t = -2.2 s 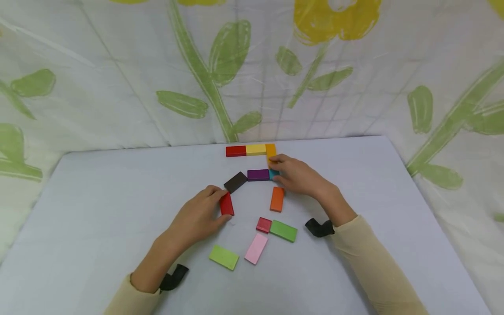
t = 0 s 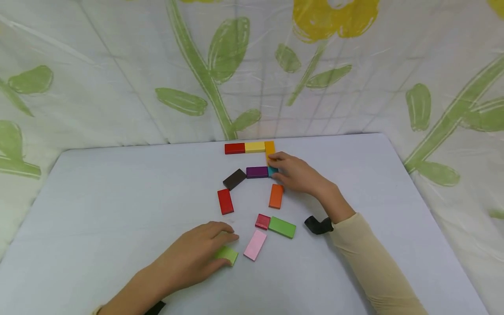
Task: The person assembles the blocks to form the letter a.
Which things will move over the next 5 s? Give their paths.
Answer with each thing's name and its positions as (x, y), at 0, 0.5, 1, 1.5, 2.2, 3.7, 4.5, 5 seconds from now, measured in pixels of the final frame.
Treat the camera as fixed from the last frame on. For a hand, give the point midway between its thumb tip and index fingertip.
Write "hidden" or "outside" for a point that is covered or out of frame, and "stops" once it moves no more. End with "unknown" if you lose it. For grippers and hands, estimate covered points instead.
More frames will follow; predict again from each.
light green rectangular block: (226, 255) (230, 258) (238, 238) (245, 229) (244, 226) (240, 223) stops
left hand: (230, 250) (225, 256) (232, 238) (240, 230) (239, 227) (230, 212) stops

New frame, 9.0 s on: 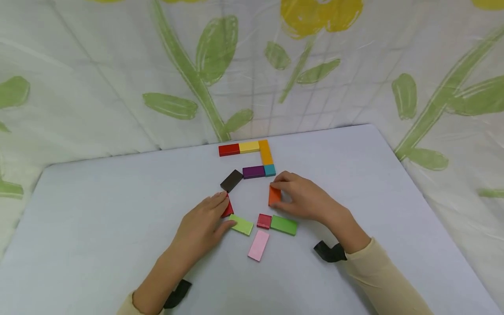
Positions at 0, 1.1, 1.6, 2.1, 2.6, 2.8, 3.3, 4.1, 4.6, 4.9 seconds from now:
small red square block: (264, 221) (264, 221) (264, 221) (264, 221) (264, 221) (264, 221) (264, 222) (272, 221) (269, 208) (273, 206)
green rectangular block: (284, 225) (284, 225) (284, 225) (284, 225) (284, 225) (284, 225) (284, 225) (286, 224) (294, 230) (294, 230)
right hand: (269, 199) (267, 193) (267, 193) (267, 199) (261, 208) (256, 216) (255, 229) (266, 226) (264, 213) (268, 211)

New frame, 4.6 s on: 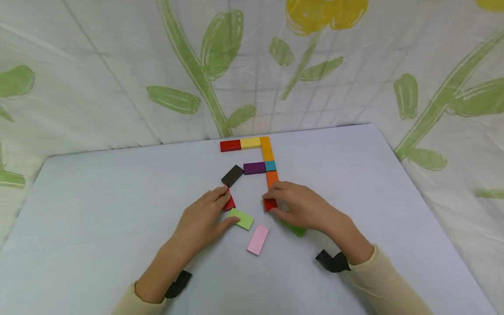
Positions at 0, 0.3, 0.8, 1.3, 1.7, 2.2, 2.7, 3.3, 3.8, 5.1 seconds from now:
right hand: (264, 209) (268, 206) (272, 204) (271, 206) (273, 207) (272, 206) (271, 207) (270, 206) (270, 205) (250, 252)

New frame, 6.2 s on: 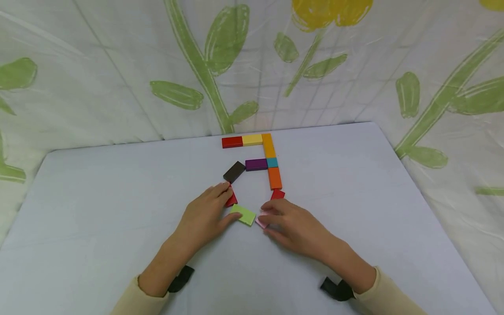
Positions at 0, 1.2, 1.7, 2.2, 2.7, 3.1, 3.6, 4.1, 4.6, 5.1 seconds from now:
green rectangular block: (296, 220) (296, 220) (296, 220) (296, 220) (297, 219) (298, 211) (298, 201) stops
right hand: (259, 228) (259, 230) (272, 215) (288, 213) (289, 221) (291, 214) (290, 204) stops

